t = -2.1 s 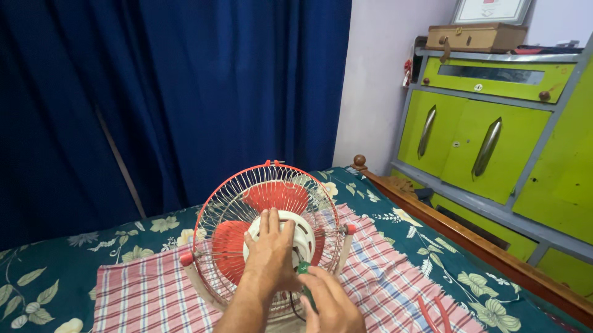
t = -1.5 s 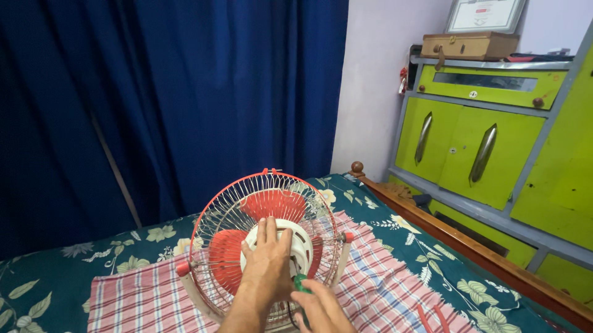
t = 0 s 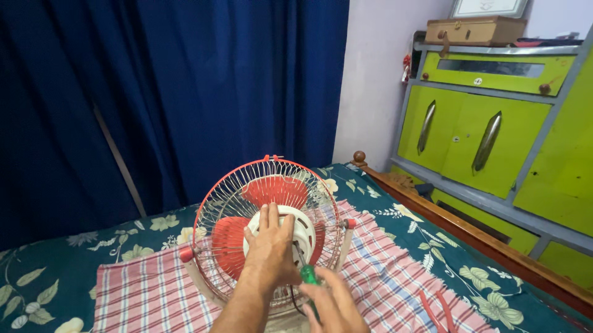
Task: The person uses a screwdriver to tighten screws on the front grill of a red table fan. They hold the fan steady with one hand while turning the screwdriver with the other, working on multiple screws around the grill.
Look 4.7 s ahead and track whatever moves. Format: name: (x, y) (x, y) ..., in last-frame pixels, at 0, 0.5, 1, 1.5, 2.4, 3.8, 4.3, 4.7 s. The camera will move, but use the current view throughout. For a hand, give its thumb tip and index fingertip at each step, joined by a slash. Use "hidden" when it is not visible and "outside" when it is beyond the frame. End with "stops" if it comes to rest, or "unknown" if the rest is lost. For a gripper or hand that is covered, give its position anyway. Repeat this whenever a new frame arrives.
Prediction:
green-handled screwdriver: (309, 275) (318, 275) (317, 197) (311, 180) (287, 187) (290, 187) (290, 155) (289, 176)
left hand: (299, 277)/(288, 219) (295, 277)/(288, 220) (308, 279)/(278, 214) (311, 272)/(279, 217) (291, 207)/(278, 179) (333, 232)/(265, 171) (308, 247)/(258, 193) (305, 252)/(259, 192)
right hand: (307, 305)/(307, 287) (325, 295)/(333, 275) (324, 178)/(330, 161) (315, 157)/(319, 137) (282, 132)/(276, 155) (279, 139)/(265, 146) (283, 82)/(273, 109) (280, 110)/(270, 133)

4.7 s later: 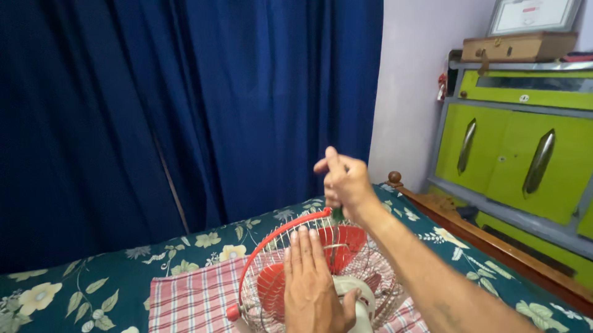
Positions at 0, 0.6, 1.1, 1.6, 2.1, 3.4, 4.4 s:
green-handled screwdriver: (337, 215) (336, 223) (333, 226) (337, 227) (339, 229) (334, 229) (334, 226)
left hand: (355, 294)/(308, 230) (354, 293)/(309, 231) (356, 272)/(308, 211) (357, 261)/(312, 212) (353, 252)/(315, 216) (348, 249)/(312, 211) (344, 251)/(312, 215)
right hand: (329, 151)/(318, 171) (320, 165)/(314, 184) (315, 174)/(309, 194) (321, 178)/(321, 200) (325, 167)/(329, 194) (323, 165)/(325, 192) (329, 171)/(325, 193)

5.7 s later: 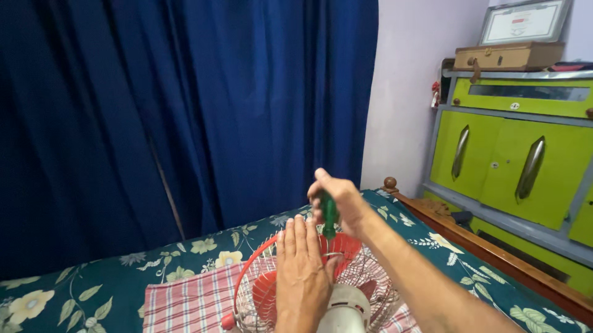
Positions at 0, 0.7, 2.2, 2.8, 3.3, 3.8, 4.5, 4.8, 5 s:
green-handled screwdriver: (329, 230) (330, 230) hidden hidden hidden (331, 240) (335, 241) stops
red and white table fan: (317, 290) (317, 290) (322, 298) (322, 298) (322, 298) (322, 298) (323, 319) (322, 318) (323, 314)
left hand: (340, 255)/(306, 218) (342, 255)/(309, 219) (399, 199)/(335, 148) (397, 187)/(335, 144) (355, 210)/(302, 178) (343, 249)/(298, 207) (340, 260)/(310, 227) stops
right hand: (320, 169)/(317, 195) (325, 171)/(318, 190) (329, 200)/(327, 226) (333, 192)/(329, 221) (319, 178)/(314, 204) (328, 176)/(321, 202) (333, 177)/(328, 203) (333, 176)/(329, 201) (327, 178)/(321, 196)

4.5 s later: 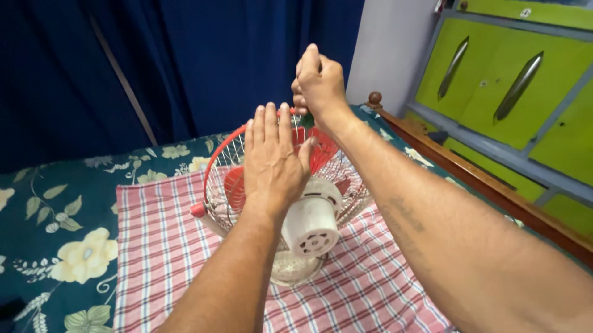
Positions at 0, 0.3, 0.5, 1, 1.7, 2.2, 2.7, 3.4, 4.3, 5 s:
red and white table fan: (289, 188) (288, 186) (289, 183) (287, 181) (289, 178) (285, 178) (284, 175) (285, 173) stops
left hand: (312, 139)/(282, 104) (314, 138)/(283, 103) (314, 137)/(283, 103) (310, 134)/(282, 102) (309, 132)/(283, 102) (332, 142)/(278, 101) (337, 139)/(272, 101) (335, 138)/(272, 96) (340, 157)/(273, 95) (340, 156)/(275, 98)
right hand: (311, 44)/(303, 77) (311, 42)/(304, 74) (304, 45)/(294, 67) (306, 35)/(295, 70) (302, 33)/(306, 67) (297, 45)/(297, 74) (289, 37)/(292, 75) (288, 29)/(287, 67) (272, 64)/(280, 77) (301, 20)/(302, 64)

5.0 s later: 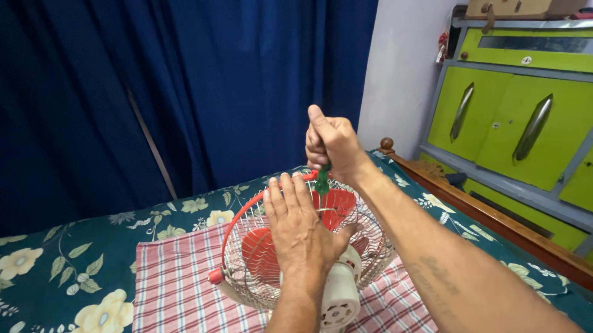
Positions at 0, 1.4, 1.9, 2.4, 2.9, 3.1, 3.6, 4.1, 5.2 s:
left hand: (360, 227)/(293, 172) (353, 230)/(293, 170) (355, 232)/(292, 168) (351, 231)/(294, 169) (350, 233)/(294, 170) (351, 232)/(295, 170) (347, 232)/(294, 171) (350, 233)/(293, 171) (383, 135)/(306, 88)
right hand: (316, 106)/(319, 142) (314, 115)/(311, 149) (314, 115)/(312, 147) (314, 114)/(314, 148) (311, 113)/(312, 145) (310, 121)/(308, 152) (315, 116)/(314, 149) (314, 116)/(314, 148) (315, 128)/(315, 153)

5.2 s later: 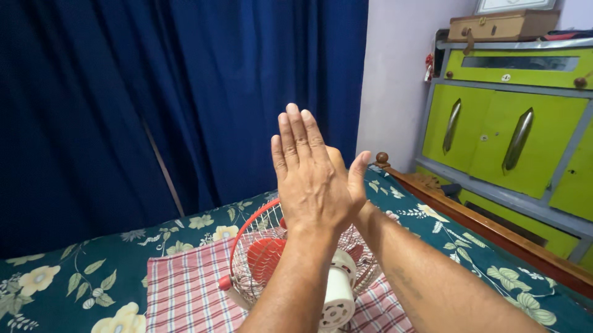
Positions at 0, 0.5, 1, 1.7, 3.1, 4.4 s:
left hand: (365, 151)/(300, 114) (357, 161)/(297, 121) (355, 166)/(296, 129) (335, 187)/(281, 157) (342, 226)/(292, 178) (339, 259)/(292, 179)
right hand: (310, 146)/(311, 168) (313, 148)/(314, 171) (308, 145)/(310, 169) (306, 140)/(306, 165) (308, 133)/(304, 158) (306, 132)/(302, 155)

